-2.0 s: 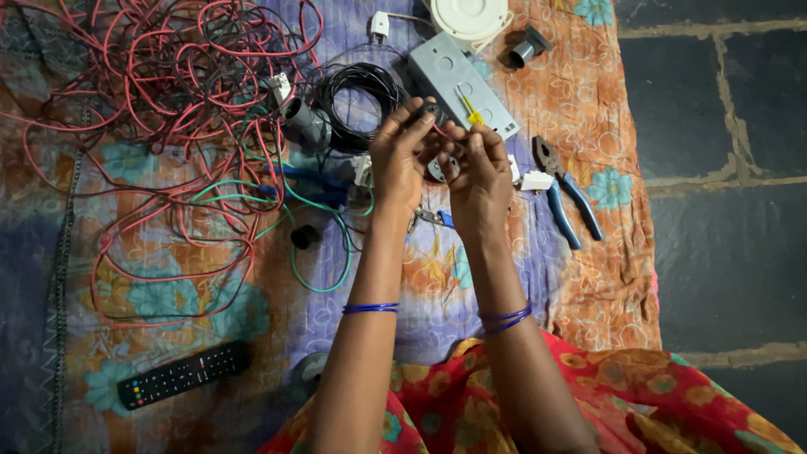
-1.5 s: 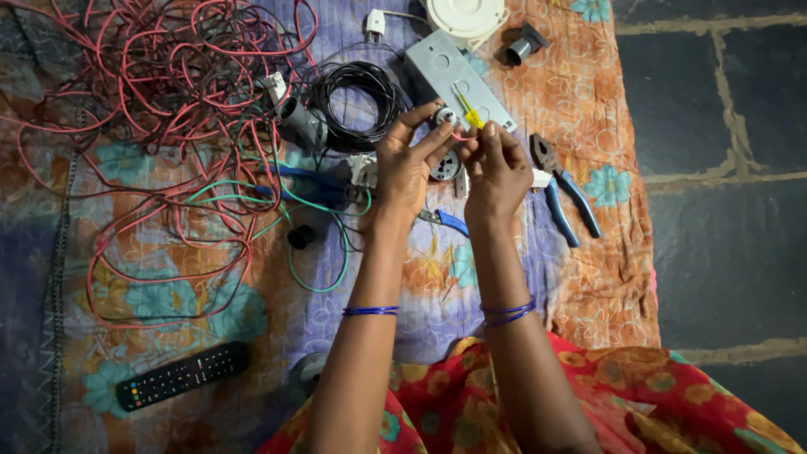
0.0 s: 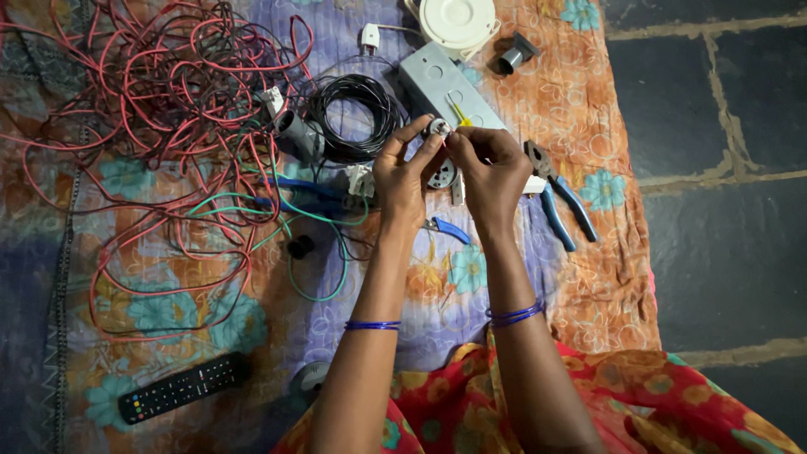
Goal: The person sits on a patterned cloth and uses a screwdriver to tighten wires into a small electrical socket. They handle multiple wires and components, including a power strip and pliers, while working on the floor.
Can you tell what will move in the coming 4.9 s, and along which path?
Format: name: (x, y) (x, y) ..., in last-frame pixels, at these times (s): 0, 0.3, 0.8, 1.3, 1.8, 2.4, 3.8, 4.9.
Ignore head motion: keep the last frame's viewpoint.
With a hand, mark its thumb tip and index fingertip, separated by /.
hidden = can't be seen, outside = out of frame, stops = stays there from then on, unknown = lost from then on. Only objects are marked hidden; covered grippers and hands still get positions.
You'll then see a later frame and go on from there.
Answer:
small round black socket with short red wire: (439, 129) (441, 127) (443, 127) (447, 127) (450, 134) (448, 136) (428, 144) (434, 148)
left hand: (435, 139)/(426, 120) (438, 138)/(429, 120) (440, 139)/(430, 120) (445, 140)/(436, 120) (449, 144)/(440, 123) (450, 147)/(449, 116) (437, 150)/(431, 125) (446, 167)/(436, 128)
right hand: (456, 135)/(461, 133) (456, 133)/(461, 133) (459, 135)/(465, 137) (465, 131)/(467, 136) (464, 132)/(467, 135) (464, 142)/(470, 130) (500, 192)/(501, 194) (477, 184)/(475, 188)

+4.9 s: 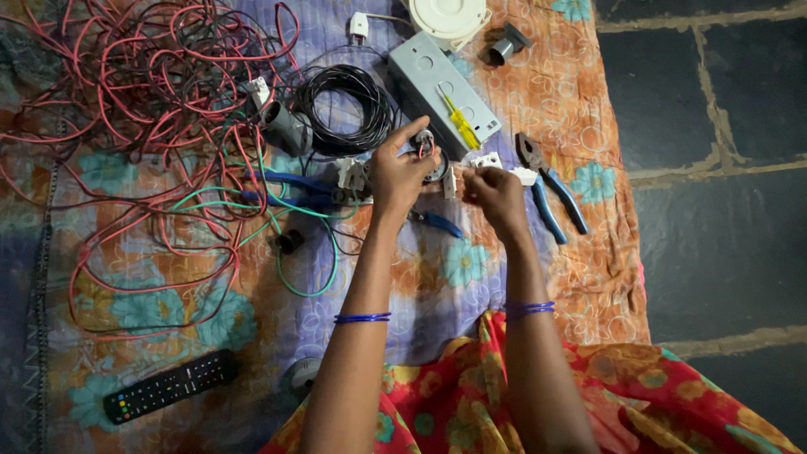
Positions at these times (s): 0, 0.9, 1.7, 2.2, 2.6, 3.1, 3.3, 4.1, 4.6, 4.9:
small round black socket with short red wire: (424, 140) (437, 145) (448, 139) stops
left hand: (436, 159)/(426, 120) (446, 164)/(444, 116) (454, 156)/(456, 111) (456, 150)/(459, 108) (454, 154)/(458, 109) stops
right hand: (468, 176)/(465, 180) (462, 142)/(461, 134) (466, 135)/(471, 130) (464, 134)/(468, 126) (463, 135)/(472, 132) (464, 138)/(465, 131) (464, 138)/(466, 128) (466, 128)/(467, 131) (464, 131)/(467, 120) (466, 123)/(471, 127)

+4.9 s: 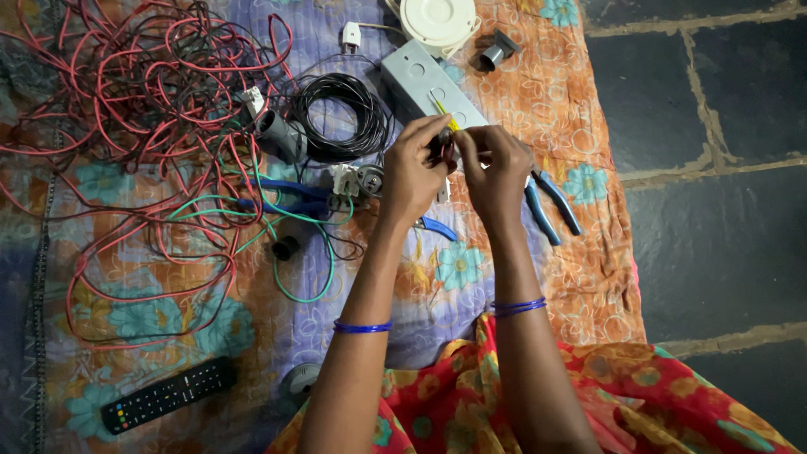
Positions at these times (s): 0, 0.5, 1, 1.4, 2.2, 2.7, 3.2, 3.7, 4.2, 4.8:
small round black socket with short red wire: (443, 143) (439, 144) (436, 146) (428, 151) (412, 154) (414, 150) (414, 149) (413, 149) (409, 150) (414, 154)
yellow screwdriver: (450, 121) (450, 121) (450, 121) (455, 127) (485, 123) (478, 118) (475, 119) (469, 119) (463, 122) (473, 123)
left hand: (447, 159)/(450, 113) (445, 160)/(448, 115) (446, 165)/(444, 120) (441, 172)/(435, 128) (429, 172)/(420, 132) (432, 170)/(422, 129) (431, 169)/(424, 129) (429, 166)/(420, 131) (427, 169)/(420, 132) (427, 170)/(427, 138)
right hand: (463, 131)/(467, 134) (458, 142)/(460, 131) (483, 137)/(485, 129) (470, 151)/(481, 138) (516, 109)/(515, 105) (506, 107)/(509, 97) (502, 107)/(505, 97) (488, 107)/(500, 81) (472, 105)/(495, 104) (479, 100)/(501, 99)

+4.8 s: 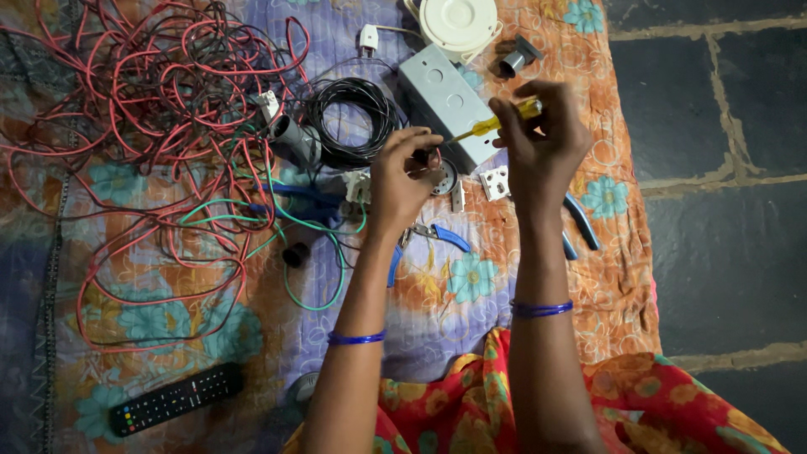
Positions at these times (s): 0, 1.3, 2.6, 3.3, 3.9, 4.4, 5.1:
small round black socket with short red wire: (427, 155) (408, 139) (406, 139) (403, 133) (403, 134) (406, 131) (409, 137)
yellow screwdriver: (488, 125) (469, 143) (462, 151) (465, 150) (451, 147) (461, 151) (455, 151)
left hand: (440, 172)/(441, 139) (419, 160)/(423, 126) (413, 165)/(421, 123) (405, 157)/(415, 116) stops
right hand: (495, 101)/(516, 100) (470, 152)/(487, 132) (465, 144)/(485, 157) (452, 152)/(474, 148) (459, 146)/(476, 153) (449, 158)/(467, 149) (455, 154)/(468, 151)

